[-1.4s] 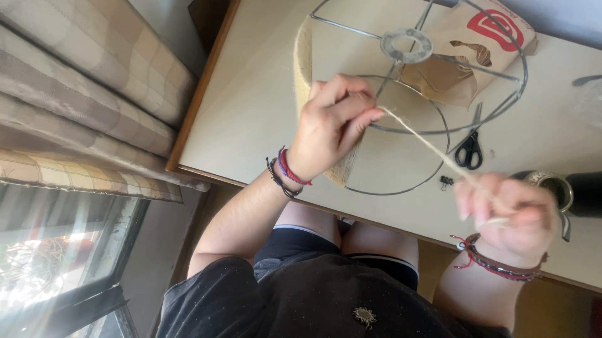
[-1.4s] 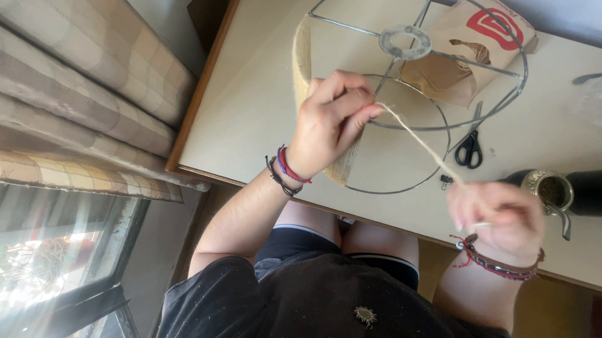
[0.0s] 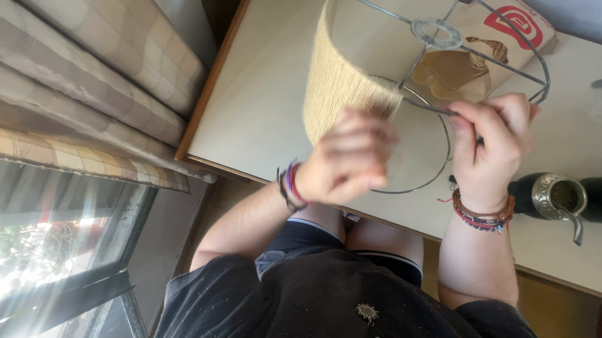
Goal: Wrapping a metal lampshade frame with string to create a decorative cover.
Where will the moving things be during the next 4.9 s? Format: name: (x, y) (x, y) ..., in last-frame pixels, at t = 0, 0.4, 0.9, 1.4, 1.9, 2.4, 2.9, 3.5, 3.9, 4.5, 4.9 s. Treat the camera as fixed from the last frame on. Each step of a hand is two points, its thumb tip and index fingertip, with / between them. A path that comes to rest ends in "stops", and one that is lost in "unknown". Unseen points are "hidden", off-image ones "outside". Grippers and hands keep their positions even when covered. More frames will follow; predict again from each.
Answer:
wire lampshade frame partly wrapped in string: (414, 80) (406, 80) (414, 82) (430, 98) (430, 92) (430, 92) (423, 87) (419, 83) (413, 87) (411, 90) (419, 84)
loose length of beige string: hidden (367, 143) (364, 157) (352, 213) hidden hidden hidden (421, 137) (413, 117) (441, 130) (425, 135)
left hand: (381, 177)/(376, 174) (344, 181)/(334, 174) (355, 173)/(358, 177) (367, 178)/(367, 199) (363, 172)/(360, 181) (366, 164)/(363, 165) (395, 153)/(395, 134) (407, 131)/(407, 131) (403, 157)/(393, 151) (403, 147)/(393, 142) (414, 148)/(399, 147)
right hand: (455, 113)/(446, 106) (460, 99)/(453, 91) (470, 92)/(465, 85) (391, 194)/(393, 188) (380, 186)/(381, 178) (374, 176)/(373, 192) (371, 180)/(371, 190) (402, 133)/(403, 140) (420, 128)/(408, 136) (427, 133)/(419, 129) (429, 144)/(425, 131)

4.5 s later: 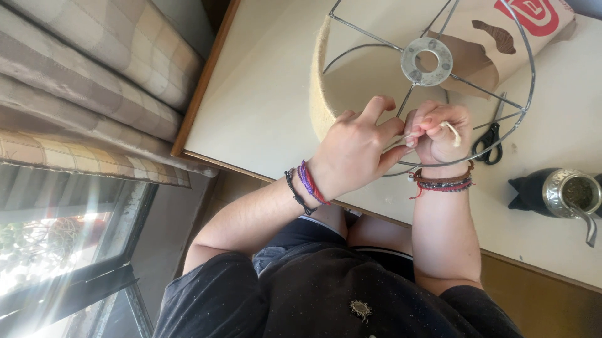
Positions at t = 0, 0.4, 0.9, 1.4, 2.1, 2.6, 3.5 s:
wire lampshade frame partly wrapped in string: (414, 84) (423, 79) (433, 70) (428, 60) (428, 62) (429, 61) (416, 65)
loose length of beige string: (446, 127) (428, 134) (462, 84) (471, 26) (474, 20) (469, 26) (426, 97)
small black binder clip: hidden hidden (454, 180) (396, 176) (375, 166) (375, 161) (354, 154)
left hand: (405, 146)/(395, 140) (415, 148)/(400, 146) (441, 112)/(421, 105) (451, 66)/(431, 61) (456, 59)/(434, 59) (449, 65)/(427, 64) (409, 120)/(394, 116)
right hand: (431, 129)/(423, 125) (433, 140)/(430, 127) (457, 185)/(458, 177) (403, 183)/(399, 174) (371, 173)/(377, 168) (370, 166)/(376, 164) (478, 151)/(501, 146)

